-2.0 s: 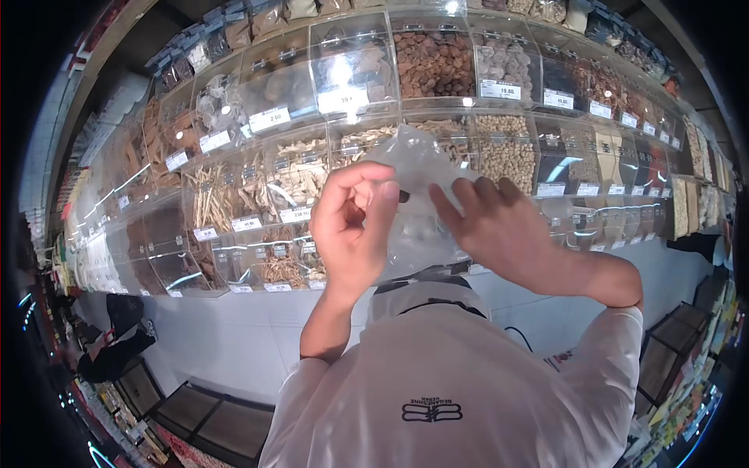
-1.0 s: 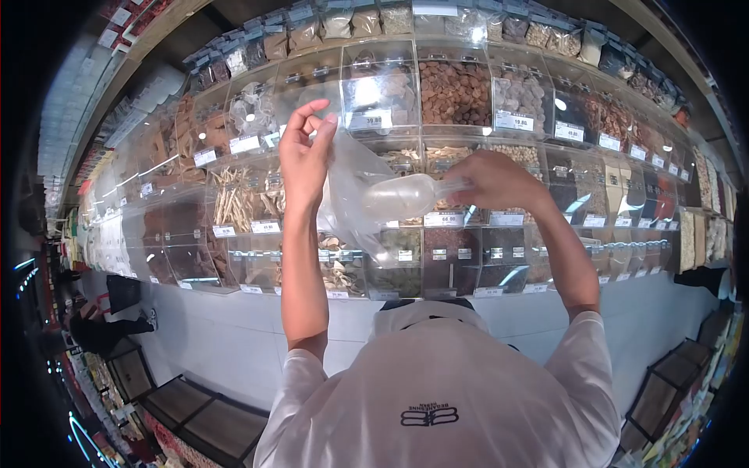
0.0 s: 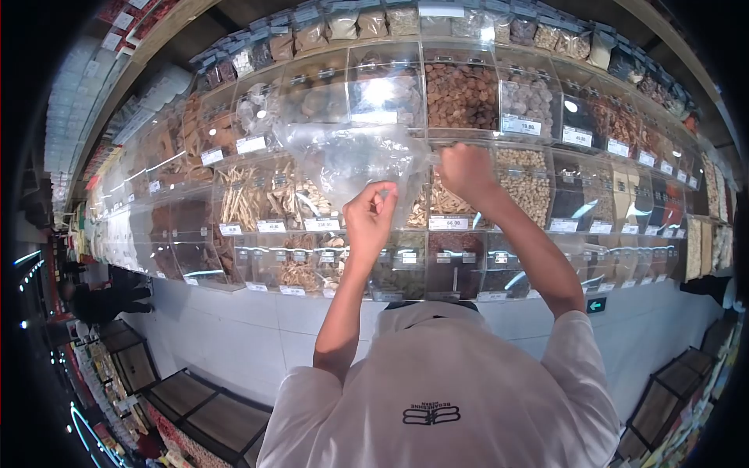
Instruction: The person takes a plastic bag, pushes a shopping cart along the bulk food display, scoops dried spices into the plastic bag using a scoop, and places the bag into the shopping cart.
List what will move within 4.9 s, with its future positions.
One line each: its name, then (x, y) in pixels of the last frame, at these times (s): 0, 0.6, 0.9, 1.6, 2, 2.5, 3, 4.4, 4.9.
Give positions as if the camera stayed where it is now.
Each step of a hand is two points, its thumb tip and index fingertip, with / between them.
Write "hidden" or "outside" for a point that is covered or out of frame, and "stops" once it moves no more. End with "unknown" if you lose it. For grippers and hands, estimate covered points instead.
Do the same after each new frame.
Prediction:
clear plastic bag: (357, 164) (348, 169) (341, 168) (347, 166) (336, 168) (337, 169) (332, 163) (324, 170) (347, 165)
translucent plastic scoop: (392, 158) (390, 184) (416, 173) (487, 119) (475, 120) (460, 103) (471, 105) (496, 115) (477, 117)
left hand: (396, 196)/(387, 182) (396, 200)/(360, 176) (370, 183)/(367, 175) (356, 178)/(364, 196) (357, 186)/(362, 197) (371, 197)/(358, 178) (349, 188)/(316, 154) (318, 162)/(320, 140) (355, 188)/(331, 155)
right hand: (441, 171)/(449, 164) (426, 202)/(437, 195) (444, 190)/(456, 187) (514, 110)/(516, 101) (493, 129)/(510, 124) (466, 111)/(480, 120) (486, 131)/(498, 121) (529, 134)/(529, 118) (498, 111)/(518, 119)

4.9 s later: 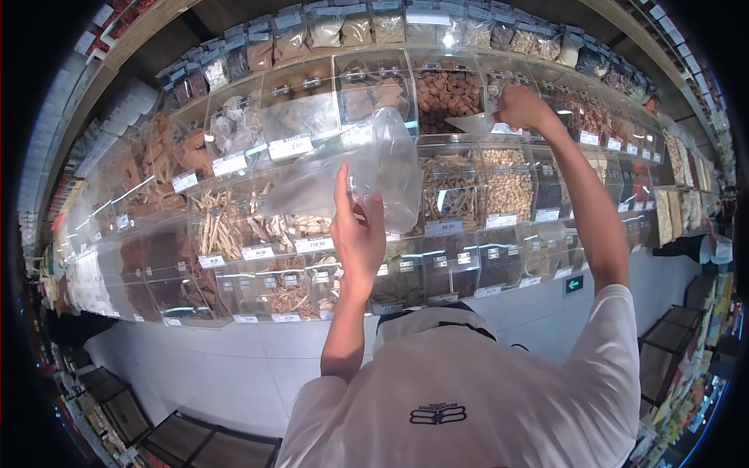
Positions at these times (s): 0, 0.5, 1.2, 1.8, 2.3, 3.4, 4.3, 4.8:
clear plastic bag: (363, 178) (362, 165) (357, 177) (363, 181) (356, 189) (348, 190) stops
translucent plastic scoop: (474, 123) (459, 115) (464, 112) (478, 123) (387, 146) (470, 121) (464, 112) (458, 133)
left hand: (372, 202)/(344, 168) (366, 201)/(371, 180) (362, 201)/(354, 171) (361, 185)/(359, 163) (349, 195)/(341, 159) (354, 201)/(350, 167) (334, 206)/(330, 168) (335, 205)/(331, 165)
right hand: (494, 116)/(513, 123) (471, 130)/(482, 135) (481, 138)/(487, 127) (511, 152)/(515, 133) (440, 160)/(427, 139) (484, 132)/(499, 135) (484, 138)/(493, 126) (498, 163)/(497, 138)

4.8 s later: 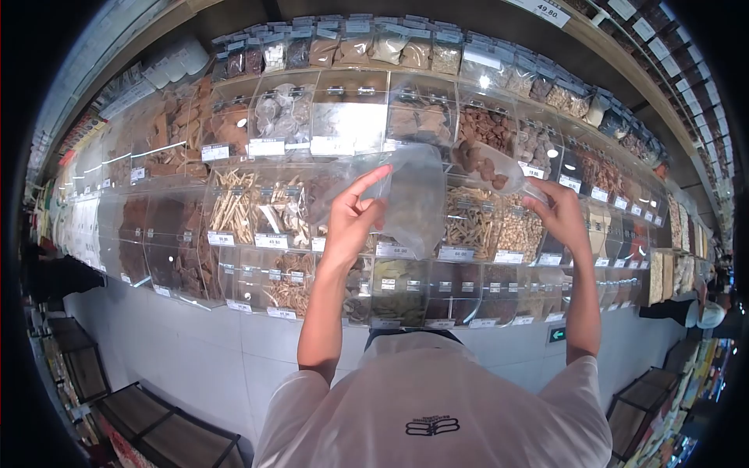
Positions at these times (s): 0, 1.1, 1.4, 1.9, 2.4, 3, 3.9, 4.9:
clear plastic bag: (396, 199) (403, 203) (412, 196) (410, 201) (410, 207) (406, 203) stops
translucent plastic scoop: (496, 168) (493, 156) (490, 163) (485, 140) (489, 144) (508, 161) (525, 171) (493, 145)
left hand: (382, 206)/(385, 169) (373, 211)/(372, 176) (383, 207)/(383, 174) (382, 211)/(381, 179) (377, 222)/(376, 187) (384, 209)/(383, 173) (366, 211)/(363, 176) (368, 209)/(364, 177)
right hand: (526, 200)/(528, 179) (514, 164)/(518, 158) (508, 175)/(511, 172) (493, 155)/(499, 158) (490, 164)/(496, 152) (524, 196)/(528, 178) (548, 187)/(553, 175) (498, 161)/(507, 163)

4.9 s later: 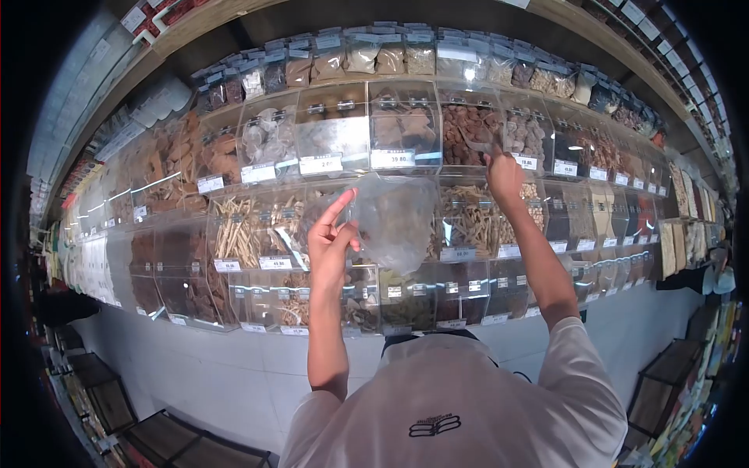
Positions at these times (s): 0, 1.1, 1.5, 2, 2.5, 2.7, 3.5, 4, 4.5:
clear plastic bag: (391, 220) (388, 207) (381, 214) (368, 204) (384, 203) stops
translucent plastic scoop: (480, 140) (484, 149) (423, 184) (490, 143) (493, 158) (475, 143) (469, 132) (473, 141) (457, 152)
left hand: (356, 226)/(349, 194) (381, 232)/(361, 200) (377, 237)/(355, 205) (349, 245)/(326, 216) (359, 237)/(337, 209) (356, 236)/(334, 208) (359, 241)/(336, 212) (353, 244)/(332, 215) (360, 242)/(338, 211)
right hand: (487, 155)/(496, 156) (510, 181)/(516, 165) (489, 201)/(477, 176) (528, 173)/(527, 153) (512, 157)/(517, 149) (490, 156)/(497, 150) (481, 154)/(486, 145) (491, 171)/(498, 160) (514, 180)/(509, 155)

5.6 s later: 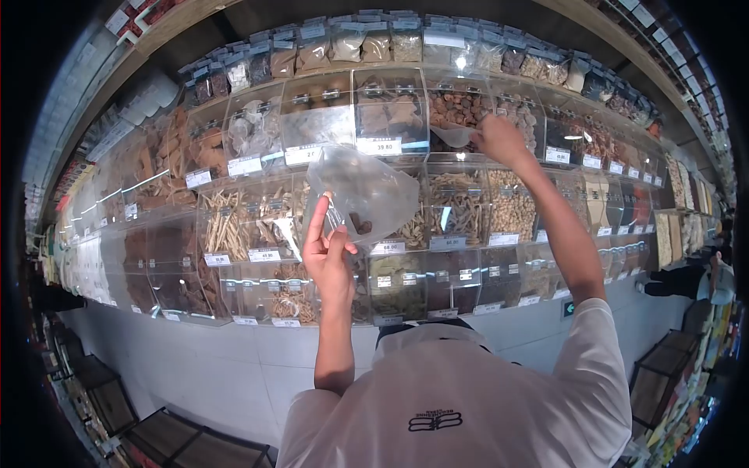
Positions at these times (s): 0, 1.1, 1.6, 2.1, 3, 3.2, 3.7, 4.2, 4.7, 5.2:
clear plastic bag: (365, 195) (363, 202) (364, 207) (359, 212) (346, 277) (300, 294) (255, 312) (282, 271) (268, 270) (321, 211)
translucent plastic scoop: (454, 136) (467, 129) (394, 169) (460, 120) (467, 122) stops
left hand: (343, 227)/(322, 200) (345, 238)/(325, 206) (346, 241)/(325, 209) (341, 256)/(319, 226) (325, 316)/(262, 307) (350, 309)/(309, 271) (229, 267)/(235, 280) (247, 211)/(258, 218) (270, 248)/(294, 243) (308, 150)/(315, 165)
right hand: (477, 135)/(485, 134) (493, 164)/(499, 148) (468, 180)/(448, 162) (487, 151)/(490, 135) (366, 263)/(340, 252) (330, 291)/(310, 283) (403, 264)/(386, 257) (344, 282)/(308, 270) (374, 306)/(353, 309) (450, 322)/(441, 321)

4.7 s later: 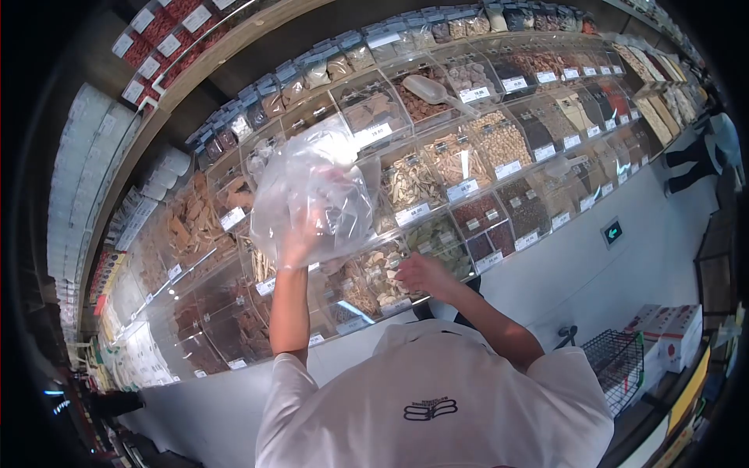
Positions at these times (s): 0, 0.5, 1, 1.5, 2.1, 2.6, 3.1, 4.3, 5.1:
clear plastic bag: (316, 197) (344, 166) (368, 143) (393, 135) (366, 138) (357, 149) (384, 155) (403, 124) (443, 150)
left hand: (314, 173)/(330, 173) (320, 124)/(329, 135) (357, 131)/(356, 133) (427, 154)/(401, 146) (355, 125)/(363, 119) (331, 144)/(342, 149) (350, 130)/(365, 135) (413, 148)/(385, 127) (451, 141)/(453, 159)
right hand: (419, 252)/(402, 265) (494, 253)/(486, 256) (509, 213)/(502, 215) (523, 218)/(517, 220) (515, 212)/(510, 214) (509, 208)/(504, 210) (502, 205)/(498, 207) (528, 225)/(523, 226) (516, 282)/(507, 284)

